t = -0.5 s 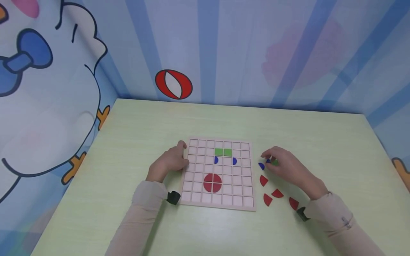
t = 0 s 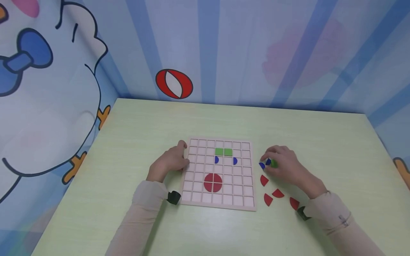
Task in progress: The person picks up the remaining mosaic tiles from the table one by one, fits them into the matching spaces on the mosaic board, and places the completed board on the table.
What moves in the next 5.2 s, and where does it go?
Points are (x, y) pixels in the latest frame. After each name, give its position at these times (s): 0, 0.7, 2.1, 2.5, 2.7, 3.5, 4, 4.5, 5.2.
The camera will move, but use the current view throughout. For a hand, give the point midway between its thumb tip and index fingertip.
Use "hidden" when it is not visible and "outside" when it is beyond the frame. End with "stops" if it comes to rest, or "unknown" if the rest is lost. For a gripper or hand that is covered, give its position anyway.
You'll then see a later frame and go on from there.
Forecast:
blue semicircle tile: (262, 166) (262, 165) (248, 157) (232, 162) (225, 166) (218, 167) stops
right hand: (258, 162) (257, 163) (243, 156) (228, 161) (222, 165) (215, 165) (214, 165) (216, 162) (236, 161)

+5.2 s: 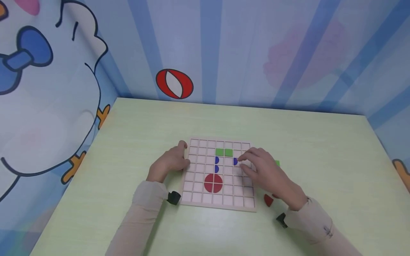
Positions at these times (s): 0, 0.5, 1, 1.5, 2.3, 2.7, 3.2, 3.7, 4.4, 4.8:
red quarter-circle tile: (264, 182) (264, 182) (264, 181) (263, 181) (259, 176) (244, 179) (232, 187) (228, 189) stops
right hand: (236, 161) (252, 165) (259, 175) (258, 178) (253, 175) (238, 177) (228, 184) (225, 185) (226, 184) (233, 182)

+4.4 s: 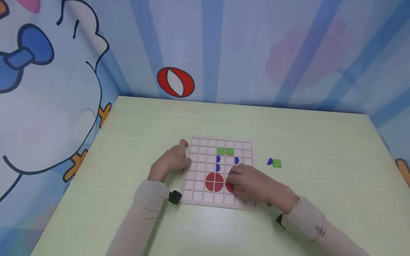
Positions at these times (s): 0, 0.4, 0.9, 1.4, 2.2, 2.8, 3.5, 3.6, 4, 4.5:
red quarter-circle tile: hidden hidden hidden hidden (296, 204) (297, 202) (298, 201) (297, 196) (281, 175) (261, 165)
right hand: (227, 183) (235, 181) (262, 178) (282, 191) (286, 199) (286, 198) (287, 196) (286, 193) (273, 173) (255, 163)

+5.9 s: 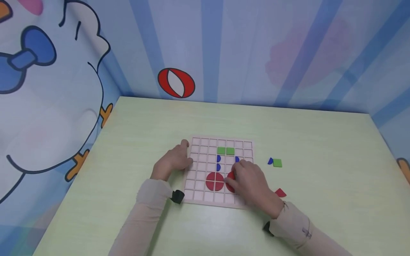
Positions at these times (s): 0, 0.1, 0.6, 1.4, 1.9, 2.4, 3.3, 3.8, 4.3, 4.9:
right hand: (227, 174) (226, 174) (226, 174) (228, 171) (230, 171) (231, 171) (260, 168) (267, 178) (268, 191) (264, 194)

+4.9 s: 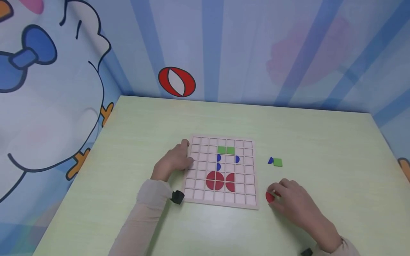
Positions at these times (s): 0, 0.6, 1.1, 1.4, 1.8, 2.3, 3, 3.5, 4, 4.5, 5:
red quarter-circle tile: (270, 198) (271, 197) (272, 198) (272, 200) (268, 194) (257, 185) (242, 187) stops
right hand: (264, 193) (265, 193) (265, 194) (265, 196) (264, 191) (256, 183) (241, 184) (238, 182) stops

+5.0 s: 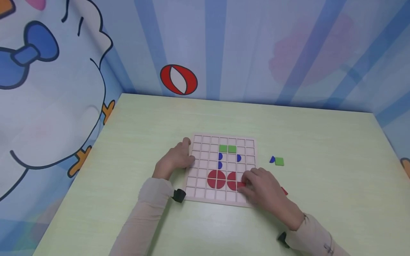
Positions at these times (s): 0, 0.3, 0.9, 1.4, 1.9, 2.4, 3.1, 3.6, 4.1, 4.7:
red quarter-circle tile: (284, 191) (284, 191) (284, 191) (284, 191) (281, 191) (282, 191) (281, 190) (278, 190) stops
right hand: (237, 182) (238, 182) (244, 183) (260, 182) (279, 188) (277, 192) (276, 191) (274, 189) stops

